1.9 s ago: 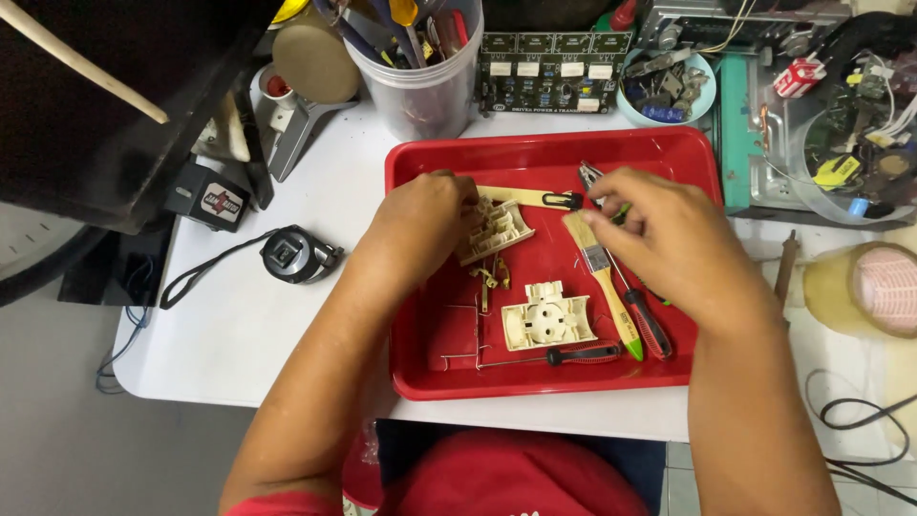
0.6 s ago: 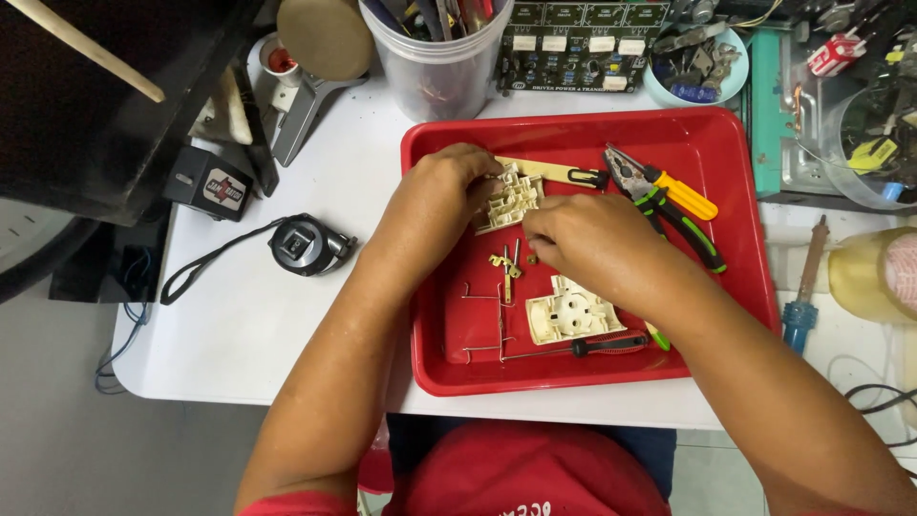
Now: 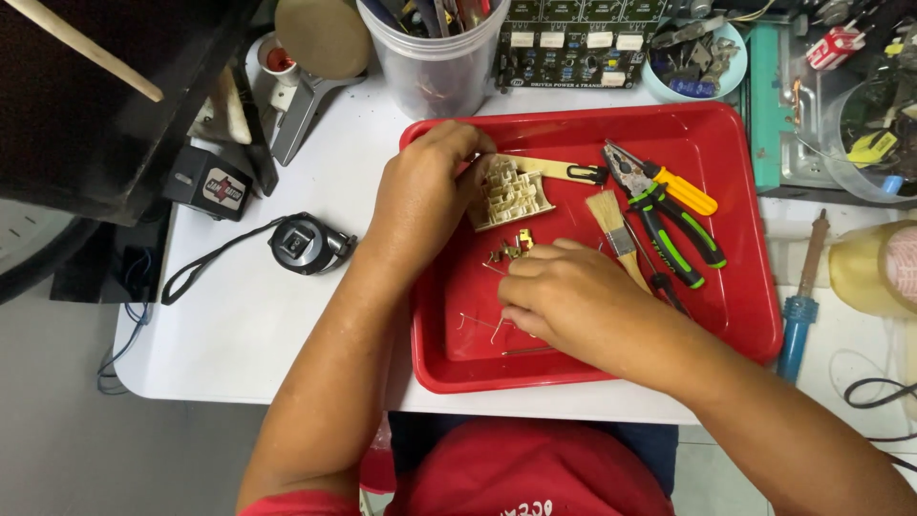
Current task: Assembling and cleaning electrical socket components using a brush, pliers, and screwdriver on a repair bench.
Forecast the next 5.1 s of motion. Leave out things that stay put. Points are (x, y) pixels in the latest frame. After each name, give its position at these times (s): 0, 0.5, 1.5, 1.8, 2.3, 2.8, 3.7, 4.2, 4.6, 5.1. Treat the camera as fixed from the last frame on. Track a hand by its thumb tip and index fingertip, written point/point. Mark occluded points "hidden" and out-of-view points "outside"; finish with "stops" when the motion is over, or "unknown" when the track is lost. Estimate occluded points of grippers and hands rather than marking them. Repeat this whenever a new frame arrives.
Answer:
cream socket housing with ribbed compartments: (510, 195) (512, 194) (515, 198) (515, 198) (510, 192) (534, 158) (552, 145) (543, 148) (514, 128) (520, 132)
bent metal wire frame: (494, 321) (497, 295) (535, 220) (490, 324) stops
left hand: (486, 164)/(491, 153) (490, 161)/(491, 150) (516, 147)/(541, 144) (479, 128)/(480, 131) (489, 218)/(477, 183) (497, 205)/(504, 136) (516, 184)/(520, 113) (532, 192)/(527, 105) (518, 169)/(481, 117) (503, 155)/(498, 92)
right hand: (509, 314)/(516, 309) (515, 300)/(501, 297) (546, 236)/(543, 231) (497, 329)/(506, 333) (558, 223)/(549, 172) (566, 193)/(570, 130) (576, 175)/(599, 115) (571, 175)/(591, 112) (779, 149)/(809, 98) (668, 318)/(684, 301)

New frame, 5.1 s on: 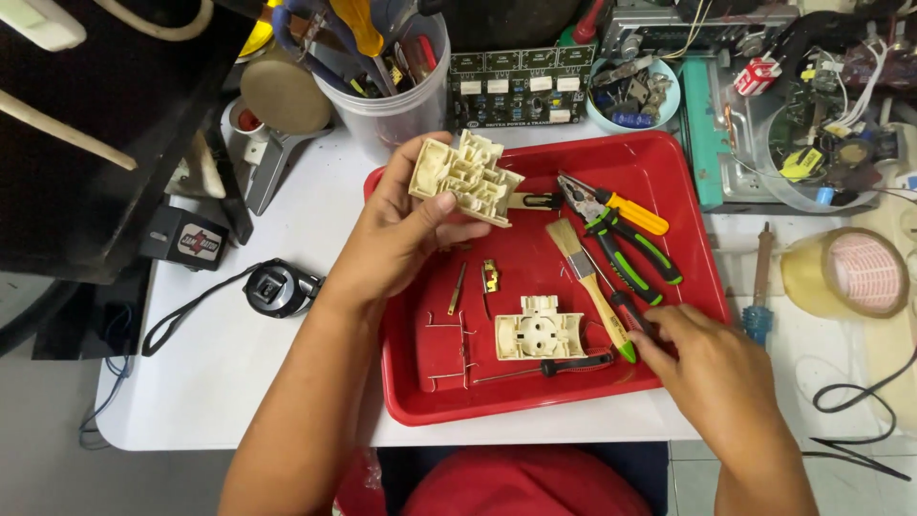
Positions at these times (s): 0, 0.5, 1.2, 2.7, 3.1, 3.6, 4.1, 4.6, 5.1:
cream socket housing with ribbed compartments: (466, 179) (462, 171) (488, 163) (498, 187) (504, 192) stops
red and black screwdriver: (628, 307) (710, 305) (877, 171) (558, 205) (575, 202) (574, 204) (568, 218) (568, 219) (579, 212)
left hand: (455, 200)/(448, 142) (446, 192)/(449, 142) (465, 162)/(486, 123) (524, 214)/(516, 176) (529, 219)/(522, 184) (530, 221)/(527, 183) (535, 222)/(526, 189) (534, 226)/(514, 200) (533, 223)/(513, 200)
right hand: (637, 339)/(652, 321) (716, 339)/(732, 302) outside/(873, 169) (553, 222)/(578, 201) (556, 219)/(583, 193) (567, 222)/(590, 201) (564, 231)/(592, 213) (567, 233)/(598, 218) (586, 223)/(609, 211)

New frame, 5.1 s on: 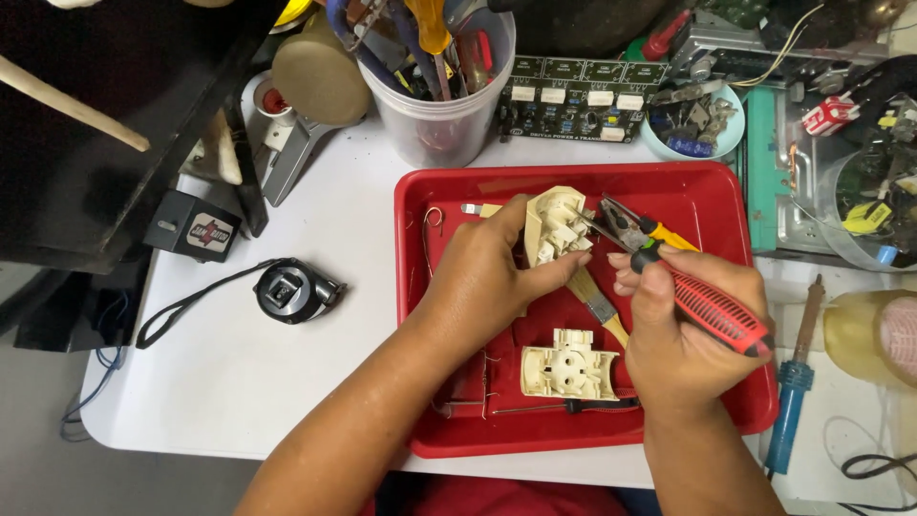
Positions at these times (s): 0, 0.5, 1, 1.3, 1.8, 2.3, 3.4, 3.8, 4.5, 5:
red and black screwdriver: (679, 287) (710, 271) (660, 308) (621, 334) (617, 330) (618, 331) (660, 334) (635, 315) (627, 316) (621, 318)
left hand: (583, 261)/(561, 230) (587, 264)/(572, 221) (574, 250)/(573, 201) (568, 248)/(567, 197) (567, 248)/(567, 203) (570, 251)/(568, 211) (568, 248)/(561, 194) (577, 255)/(568, 211) (569, 260)/(566, 209) (571, 253)/(570, 202)
right hand: (651, 273)/(673, 260) (685, 255)/(690, 246) (639, 301)/(654, 267) (590, 311)/(601, 290) (587, 293)/(592, 278) (586, 288)/(587, 279) (635, 285)/(615, 281) (599, 267)/(589, 262) (585, 274)/(580, 264) (582, 276)/(576, 268)

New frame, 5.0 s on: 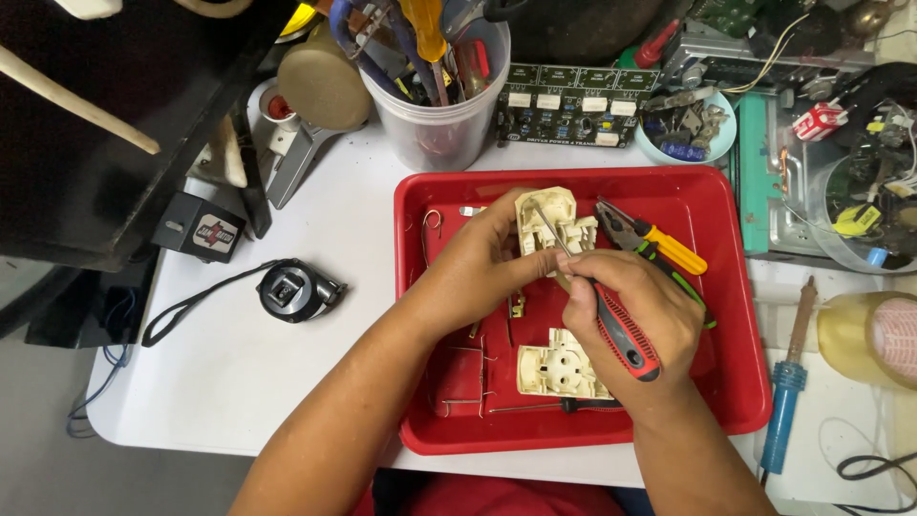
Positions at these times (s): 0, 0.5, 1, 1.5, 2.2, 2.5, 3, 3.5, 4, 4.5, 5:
cream socket housing with ribbed compartments: (553, 225) (554, 225) (554, 226) (554, 225) (532, 216) (526, 207) (527, 198) (540, 203) (538, 200) (528, 204) (517, 183)
red and black screwdriver: (612, 314) (614, 315) (610, 316) (613, 314) (676, 302) (673, 291) (703, 341) (673, 338) (661, 344) (652, 331) (691, 325)
left hand: (566, 253)/(564, 203) (565, 255)/(565, 204) (566, 255)/(564, 205) (567, 254)/(565, 205) (540, 212)/(526, 159) (510, 185)/(516, 154) (497, 175)/(512, 141) (506, 188)/(525, 135) (506, 194)/(527, 148) (506, 195)/(522, 169) (485, 169)/(514, 146)
right hand: (574, 273)/(569, 265) (576, 274)/(571, 265) (572, 275)/(566, 268) (575, 272)/(569, 265) (649, 279)/(650, 245) (634, 254)/(653, 238) (676, 315)/(630, 293) (634, 309)/(603, 288) (616, 308)/(597, 283) (613, 283)/(581, 269) (665, 284)/(632, 259)

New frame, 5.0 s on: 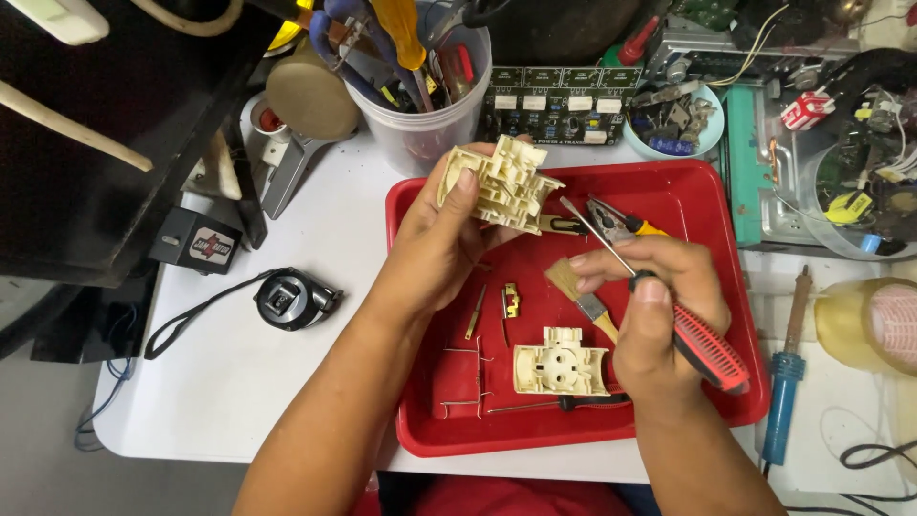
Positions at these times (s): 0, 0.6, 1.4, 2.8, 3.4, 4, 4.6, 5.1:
cream socket housing with ribbed compartments: (502, 185) (514, 185) (522, 189) (516, 188) (523, 195) (528, 201) stops
red and black screwdriver: (676, 318) (648, 315) (674, 280) (671, 245) (587, 293) (574, 292) (567, 297) (579, 289)
left hand: (469, 172)/(498, 148) (471, 176)/(497, 150) (480, 178)/(500, 158) (477, 176)/(494, 168) (486, 185)/(502, 173) (495, 188)/(513, 176) (503, 180)/(524, 170) (499, 196)/(515, 187)
right hand: (649, 278)/(617, 255) (618, 280)/(606, 262) (676, 268)/(644, 223) (684, 256)/(662, 224) (570, 297)/(578, 274) (552, 292)/(558, 266) (544, 299)/(554, 266) (556, 292)/(563, 261)

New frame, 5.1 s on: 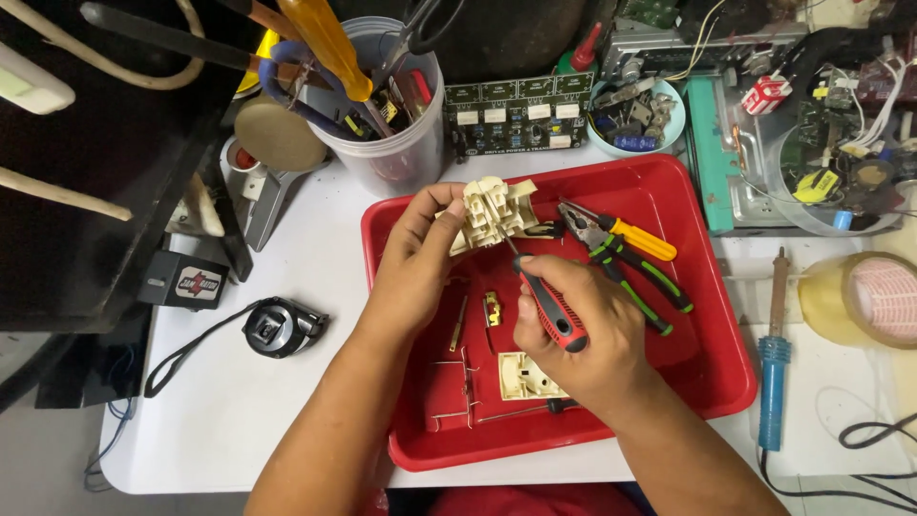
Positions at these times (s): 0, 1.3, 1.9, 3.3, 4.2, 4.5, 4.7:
red and black screwdriver: (542, 292) (540, 293) (540, 297) (540, 299) (538, 307) stops
right hand: (519, 297)/(524, 266) (519, 297)/(521, 267) (517, 300)/(519, 270) (517, 301)/(525, 274) (513, 306)/(506, 272) stops

